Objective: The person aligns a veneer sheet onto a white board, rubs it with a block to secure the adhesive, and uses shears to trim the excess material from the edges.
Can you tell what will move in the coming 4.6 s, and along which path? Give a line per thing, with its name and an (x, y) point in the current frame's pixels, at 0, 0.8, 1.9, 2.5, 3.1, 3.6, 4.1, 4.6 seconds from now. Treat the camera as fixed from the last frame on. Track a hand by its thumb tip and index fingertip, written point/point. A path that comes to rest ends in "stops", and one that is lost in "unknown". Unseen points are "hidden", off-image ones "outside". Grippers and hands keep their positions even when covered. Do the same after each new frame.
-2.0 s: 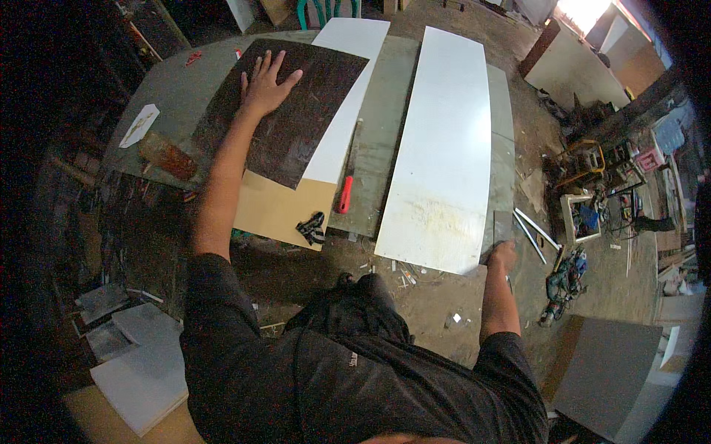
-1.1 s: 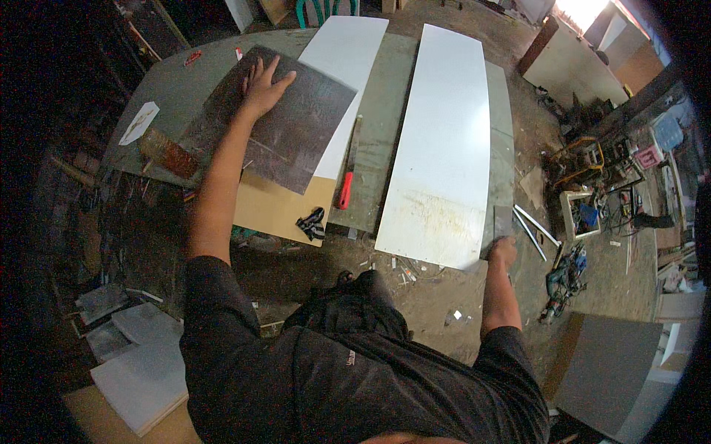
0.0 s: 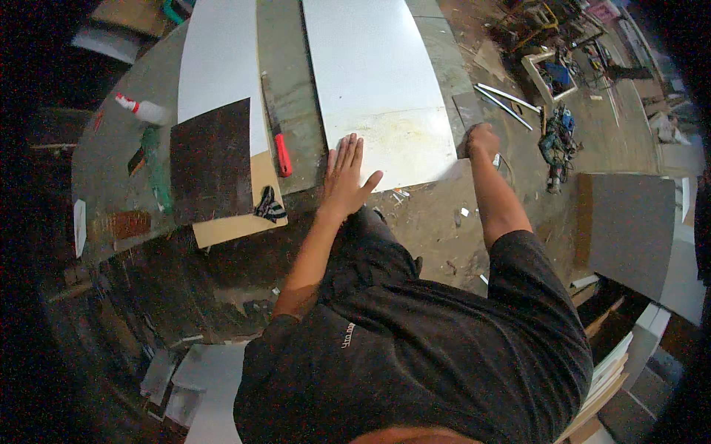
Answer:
left hand: (379, 170)/(357, 138) (392, 176)/(371, 136) (373, 183)/(363, 141) (389, 164)/(354, 127) (387, 172)/(362, 136) (389, 174)/(365, 136) (405, 137)/(372, 104) (398, 172)/(364, 137)

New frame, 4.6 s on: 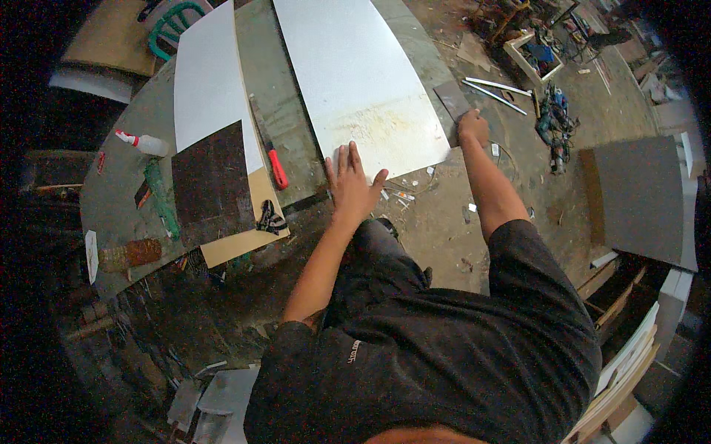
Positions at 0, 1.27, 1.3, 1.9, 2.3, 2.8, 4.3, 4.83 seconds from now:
left hand: (388, 171)/(350, 142) (379, 188)/(360, 139) (376, 189)/(360, 144) (383, 181)/(358, 131) (389, 171)/(356, 121) (384, 191)/(369, 156) (383, 181)/(352, 138) (361, 160)/(353, 146)
right hand: (476, 106)/(473, 120) (478, 115)/(478, 129) stops

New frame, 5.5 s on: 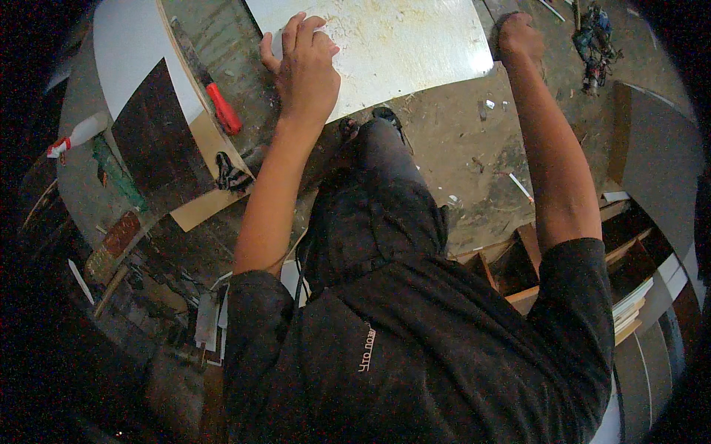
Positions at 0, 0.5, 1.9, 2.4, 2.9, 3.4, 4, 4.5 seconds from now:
veneer sheet, tan with dark back: (159, 141) (159, 141) (159, 141) (159, 141) (168, 144) (147, 159) (386, 65) (399, 84)
left hand: (328, 48)/(330, 48) (281, 59)/(277, 63) (333, 57)/(268, 7) (445, 72)/(420, 23) (183, 173)/(174, 213) (143, 210)/(147, 215) (426, 166)/(453, 135) (319, 92)/(280, 68)
right hand: (523, 16)/(523, 35) (523, 14)/(521, 32) (524, 21)/(520, 38) (501, 26)/(509, 28) (521, 15)/(513, 31) (528, 22)/(533, 35) (481, 112)/(486, 93) (510, 140)/(498, 125)

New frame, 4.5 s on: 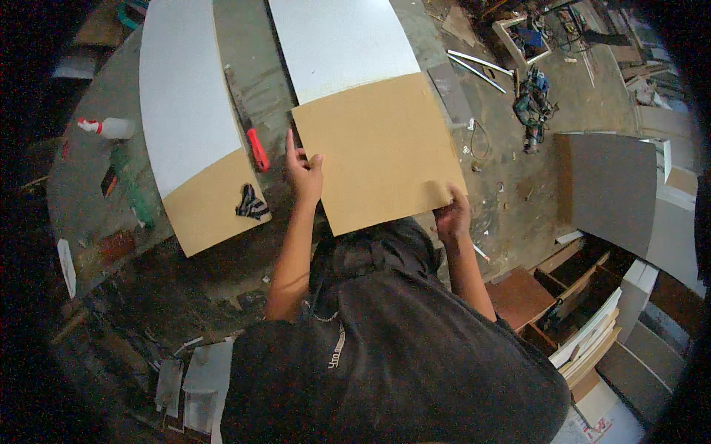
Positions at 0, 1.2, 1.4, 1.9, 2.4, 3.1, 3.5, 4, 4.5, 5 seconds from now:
left hand: (320, 155)/(294, 132) (316, 141)/(290, 130) (318, 139)/(292, 129) (317, 139)/(294, 130) (315, 140)/(294, 134) (317, 139)/(293, 136) (317, 138)/(294, 136) (317, 137)/(292, 135) (314, 134)/(292, 131) (312, 140)/(289, 137)
right hand: (453, 182)/(445, 176) (433, 117)/(438, 102) (433, 119)/(437, 105) (432, 120)/(437, 107) (432, 117)/(437, 103) stops

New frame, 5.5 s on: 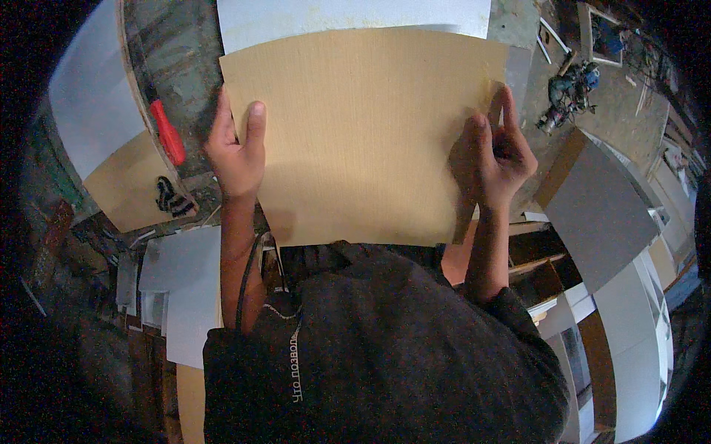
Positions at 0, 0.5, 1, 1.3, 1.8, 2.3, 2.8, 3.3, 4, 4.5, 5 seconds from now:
veneer sheet, tan with dark back: (362, 135) (354, 134) (357, 133) (352, 133) (353, 134) (354, 129) (346, 125) (348, 131) (345, 125) (362, 132) (348, 132)
left hand: (258, 103)/(230, 83) (253, 103)/(220, 83) (257, 104)/(223, 85) (254, 109)/(224, 89) (252, 113)/(222, 96) (254, 108)/(224, 90) (263, 111)/(218, 99) (267, 122)/(227, 93) (295, 170)/(247, 139) (345, 82)/(317, 30) (333, 89)/(309, 44)
right hand: (477, 117)/(502, 92) (460, 106)/(479, 85) (463, 105)/(483, 80) (458, 107)/(479, 85) (456, 116)/(475, 97) (461, 112)/(479, 94) (468, 102)/(485, 80) (452, 106)/(483, 74) (453, 88)/(476, 68) (481, 77)/(538, 69) (403, 47)/(450, 19)

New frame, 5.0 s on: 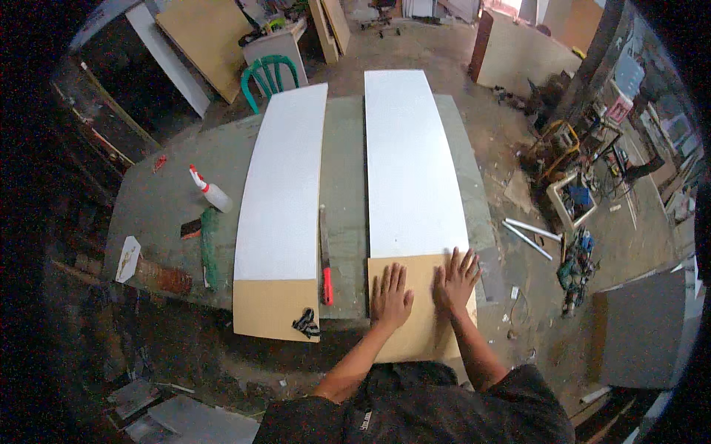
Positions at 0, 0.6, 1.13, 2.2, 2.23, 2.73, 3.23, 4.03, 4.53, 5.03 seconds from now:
green cloth-wrapped block: (209, 246) (209, 246) (209, 246) (209, 246) (209, 246) (209, 246) (219, 243) (396, 287) (423, 266) (431, 276)
left hand: (412, 290)/(403, 265) (407, 305)/(395, 278) (385, 313)/(370, 288) (387, 317)/(369, 290) (386, 317)/(369, 291) (329, 313)/(304, 298) (226, 270)/(203, 269) (345, 309)/(344, 283) (417, 224)/(420, 203) (414, 223)/(415, 201)

